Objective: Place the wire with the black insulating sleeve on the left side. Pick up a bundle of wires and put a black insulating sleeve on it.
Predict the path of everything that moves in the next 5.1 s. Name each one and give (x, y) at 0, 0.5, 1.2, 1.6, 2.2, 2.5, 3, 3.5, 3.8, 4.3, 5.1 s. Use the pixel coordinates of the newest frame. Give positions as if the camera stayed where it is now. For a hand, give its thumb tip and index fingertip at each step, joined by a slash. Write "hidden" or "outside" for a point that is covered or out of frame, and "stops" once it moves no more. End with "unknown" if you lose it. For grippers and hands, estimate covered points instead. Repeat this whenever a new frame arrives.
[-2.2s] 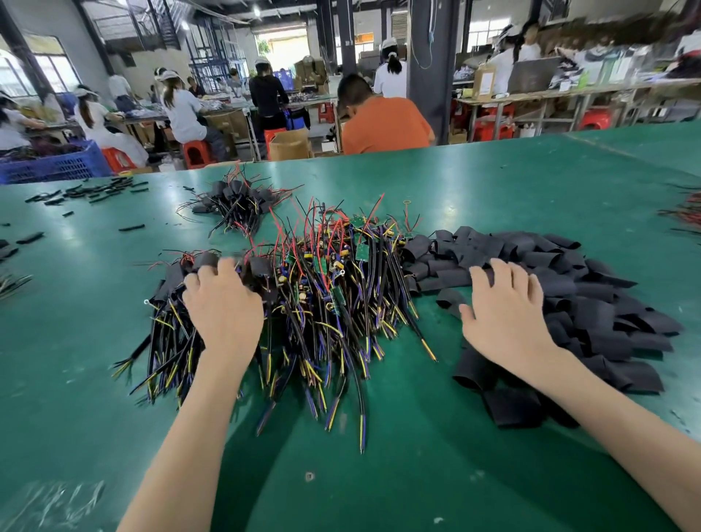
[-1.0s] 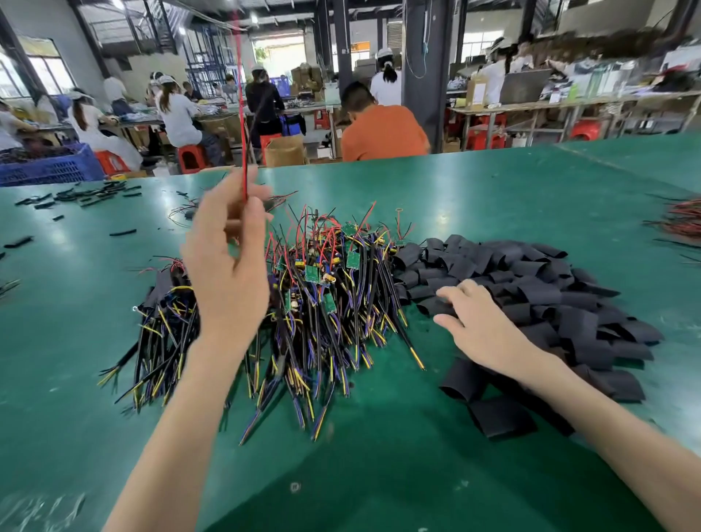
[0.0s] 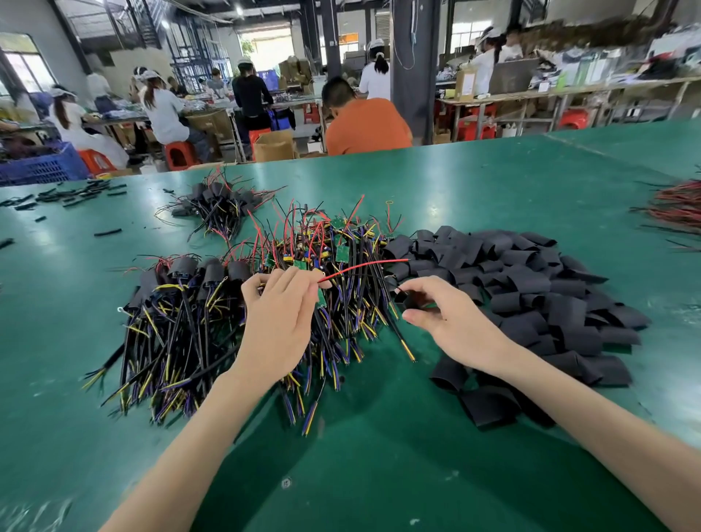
wire bundle with circuit board: (301, 287) (306, 293) (360, 318) (355, 322) (362, 323) (364, 317) (368, 319) (369, 322) (368, 324) stops
black insulating sleeve: (411, 297) (419, 288) (389, 314) (391, 321) (392, 319) (396, 318) (395, 322) (390, 324) (387, 325) stops
left hand: (308, 281)/(325, 282) (306, 288)/(322, 287) (377, 332)/(374, 290) (358, 337)/(354, 299) (355, 317)/(347, 321) (358, 316)/(361, 299) (361, 318)/(366, 303) (363, 325)/(368, 307) (366, 326)/(365, 298) (356, 328)/(354, 304) (367, 327)/(364, 323)
right hand: (402, 311)/(394, 289) (410, 302)/(400, 278) (391, 331)/(382, 302) (387, 332)/(376, 309) (384, 332)/(377, 304) (387, 329)/(379, 304) (389, 335)/(379, 309) (385, 337)/(374, 313) (382, 339)/(372, 312) (377, 341)/(374, 315) (370, 340)/(372, 298)

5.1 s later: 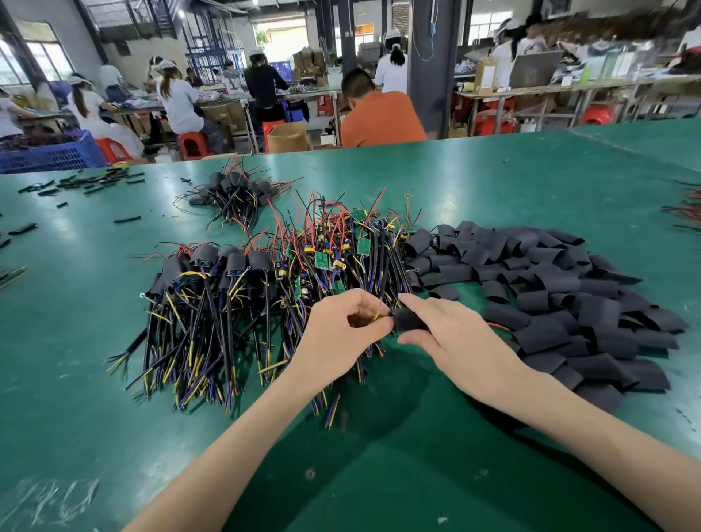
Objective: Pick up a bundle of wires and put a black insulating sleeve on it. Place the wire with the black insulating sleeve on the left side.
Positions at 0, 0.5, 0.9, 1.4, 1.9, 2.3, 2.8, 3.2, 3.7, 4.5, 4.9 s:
wire bundle with circuit board: (388, 318) (297, 247) hidden hidden hidden hidden hidden hidden hidden hidden hidden
black insulating sleeve: (409, 319) (311, 238) hidden hidden hidden hidden hidden hidden hidden hidden hidden
wire bundle with circuit board: hidden hidden hidden hidden hidden hidden hidden (311, 271) (307, 277) (261, 218) (303, 255)
pile of wires with bare circuit boards: (336, 285) (336, 285) (336, 285) (344, 288) (361, 284) (366, 289) stops
pile of sleeved wires: (206, 320) (206, 320) (206, 320) (206, 320) (206, 320) (199, 312) (189, 313) (199, 313) stops
left hand: (391, 320)/(390, 316) (301, 251)/(299, 234) (234, 271)/(228, 241) (322, 299)/(312, 271) (359, 297)/(342, 263) (293, 287)/(290, 272) (272, 294)/(269, 284) (312, 274)/(303, 286) (310, 280)/(304, 293) (256, 226)/(278, 205) (327, 253)/(330, 259)
right hand: (394, 333)/(396, 292) (395, 334)/(398, 265) (411, 322)/(411, 265) (427, 307)/(429, 263) (426, 306)/(424, 267) (438, 302)/(436, 264) (425, 317)/(422, 279) (442, 313)/(422, 302) (430, 337)/(400, 325) (448, 300)/(450, 274) (445, 310)/(453, 292)

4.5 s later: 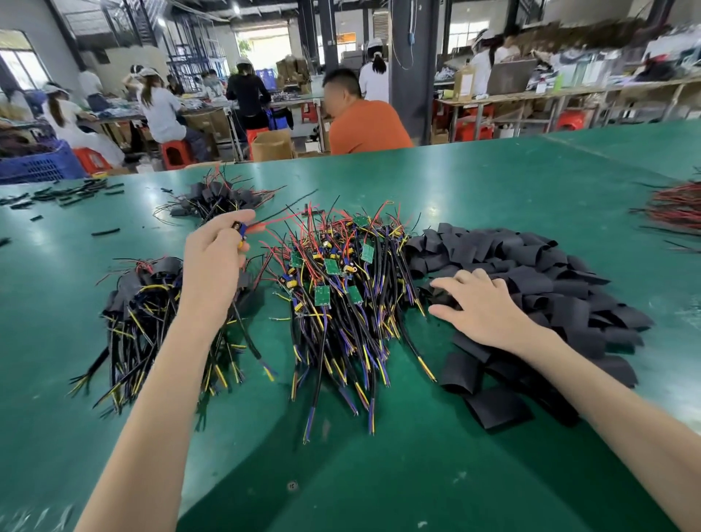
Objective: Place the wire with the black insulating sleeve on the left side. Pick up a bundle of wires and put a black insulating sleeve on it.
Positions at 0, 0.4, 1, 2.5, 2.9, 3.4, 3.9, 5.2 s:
wire bundle with circuit board: (239, 230) (282, 266) (307, 268) (374, 303) (376, 297) (385, 306) (384, 311) (343, 277)
black insulating sleeve: (441, 297) (443, 309) (445, 277) (404, 305) (403, 307) (408, 309) (406, 312) (359, 276)
left hand: (234, 238)/(256, 217) (306, 263)/(309, 269) (332, 264)/(342, 256) (376, 310)/(364, 295) (377, 302)/(373, 288) (381, 311)/(384, 301) (385, 315)/(377, 301) (340, 278)/(339, 264)
right hand: (429, 306)/(431, 279) (425, 315)/(433, 297) (433, 285)/(431, 268) (393, 321)/(394, 291) (400, 323)/(395, 295) (402, 327)/(393, 299) (400, 328)/(393, 302) (396, 314)/(401, 263)

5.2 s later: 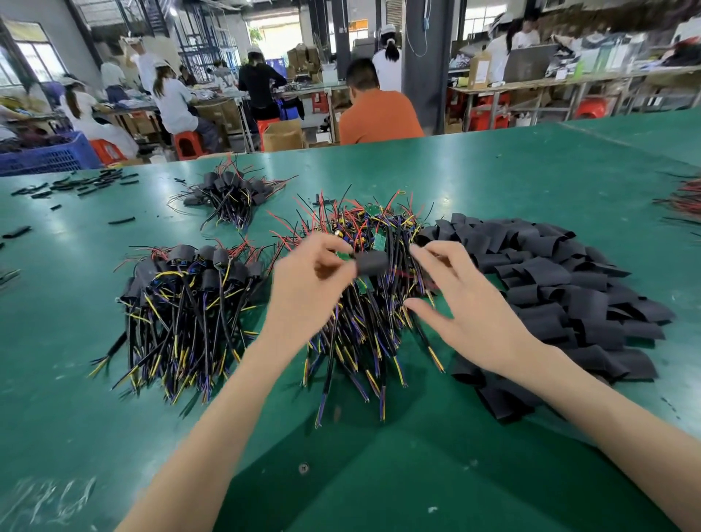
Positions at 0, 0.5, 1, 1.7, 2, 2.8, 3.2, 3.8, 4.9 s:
wire bundle with circuit board: hidden (333, 283) (333, 281) (294, 240) (318, 260) (349, 291) (349, 292) (350, 294) (413, 292)
black insulating sleeve: hidden hidden hidden hidden hidden (464, 285) (456, 264) (459, 261) (446, 283)
left hand: (352, 266)/(351, 252) (194, 277)/(188, 267) (343, 282)/(323, 277) (302, 229)/(309, 238) (315, 256)/(335, 256) (361, 280)/(370, 289) (354, 280)/(374, 286) (355, 285)/(375, 290) (388, 297)/(390, 286)
right hand: (408, 302)/(413, 251) (458, 283)/(472, 257) (496, 275)/(494, 267) (472, 289)/(455, 266) (473, 291)/(456, 269) (457, 283)/(455, 274) (444, 271)/(436, 246) (446, 277)/(434, 247) (452, 288)/(430, 273)

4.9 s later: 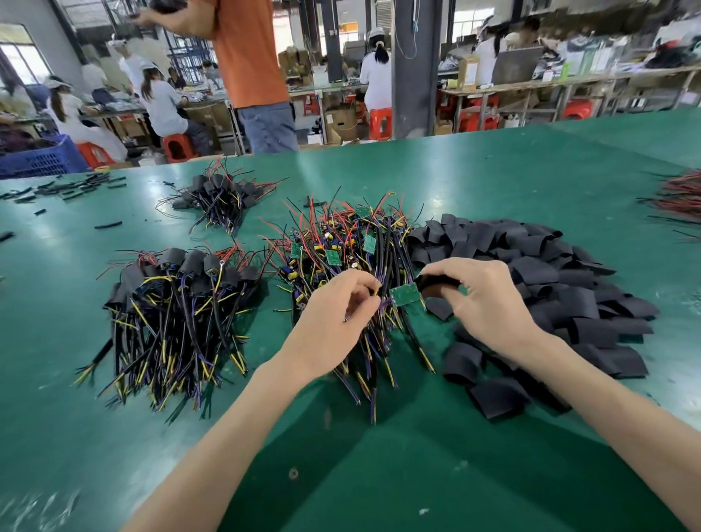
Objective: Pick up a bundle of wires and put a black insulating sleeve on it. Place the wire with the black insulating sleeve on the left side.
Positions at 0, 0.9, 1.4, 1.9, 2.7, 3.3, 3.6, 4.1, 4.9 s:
wire bundle with circuit board: (403, 294) (390, 295) (391, 301) (381, 310) (377, 309) (339, 270) (172, 238) hidden hidden
black insulating sleeve: (436, 284) (426, 290) (425, 297) (407, 311) (398, 314) (358, 266) (180, 227) hidden hidden
left hand: (377, 299)/(380, 288) (377, 299)/(384, 288) (381, 304)/(385, 296) (387, 316)/(381, 302) (380, 314)/(370, 300) (334, 277)/(343, 255) (175, 248)/(184, 235) (291, 235)/(284, 238) (336, 246)/(335, 241)
right hand: (441, 289)/(420, 275) (413, 311)/(404, 275) (410, 316)/(399, 282) (400, 330)/(387, 296) (399, 327)/(380, 297) (391, 311)/(387, 256) (443, 279)/(442, 248) (443, 313)/(416, 291) (422, 313)/(422, 289)

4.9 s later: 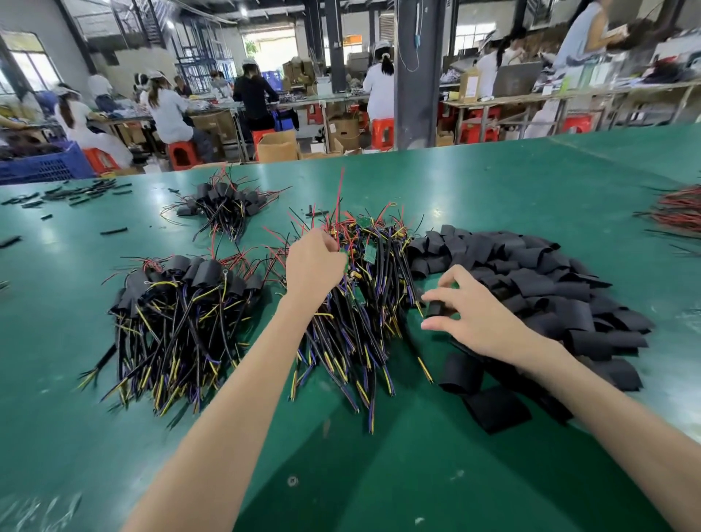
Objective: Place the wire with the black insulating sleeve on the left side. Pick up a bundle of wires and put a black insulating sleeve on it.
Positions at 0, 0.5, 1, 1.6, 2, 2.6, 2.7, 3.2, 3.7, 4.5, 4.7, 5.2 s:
wire bundle with circuit board: (332, 250) (273, 140) (303, 287) (316, 291) (320, 292) (386, 319) (388, 318) (386, 307) (388, 305) (391, 317) (382, 316) (383, 321)
black insulating sleeve: (436, 310) (433, 321) (445, 327) (431, 290) (426, 295) (428, 310) (429, 308) (416, 301) (416, 301) (421, 316) (411, 313) (409, 319)
left hand: (337, 256)/(336, 251) (273, 133)/(296, 132) (313, 280)/(317, 288) (324, 280)/(333, 294) (330, 286)/(333, 295) (380, 325)/(377, 312) (373, 318)/(370, 321) (368, 309)/(367, 319) (371, 310)/(372, 324) (375, 318)/(372, 335) (383, 315)/(356, 336) (381, 319)/(355, 335)
right hand: (421, 323)/(421, 300) (428, 320)/(415, 305) (435, 343)/(427, 319) (423, 311)/(418, 281) (418, 314)/(411, 285) (411, 315)/(412, 310) (413, 314)/(414, 308) (406, 318)/(404, 288) (410, 317)/(401, 285) (409, 335)/(392, 296) (399, 335)/(388, 294) (397, 336)/(381, 295)

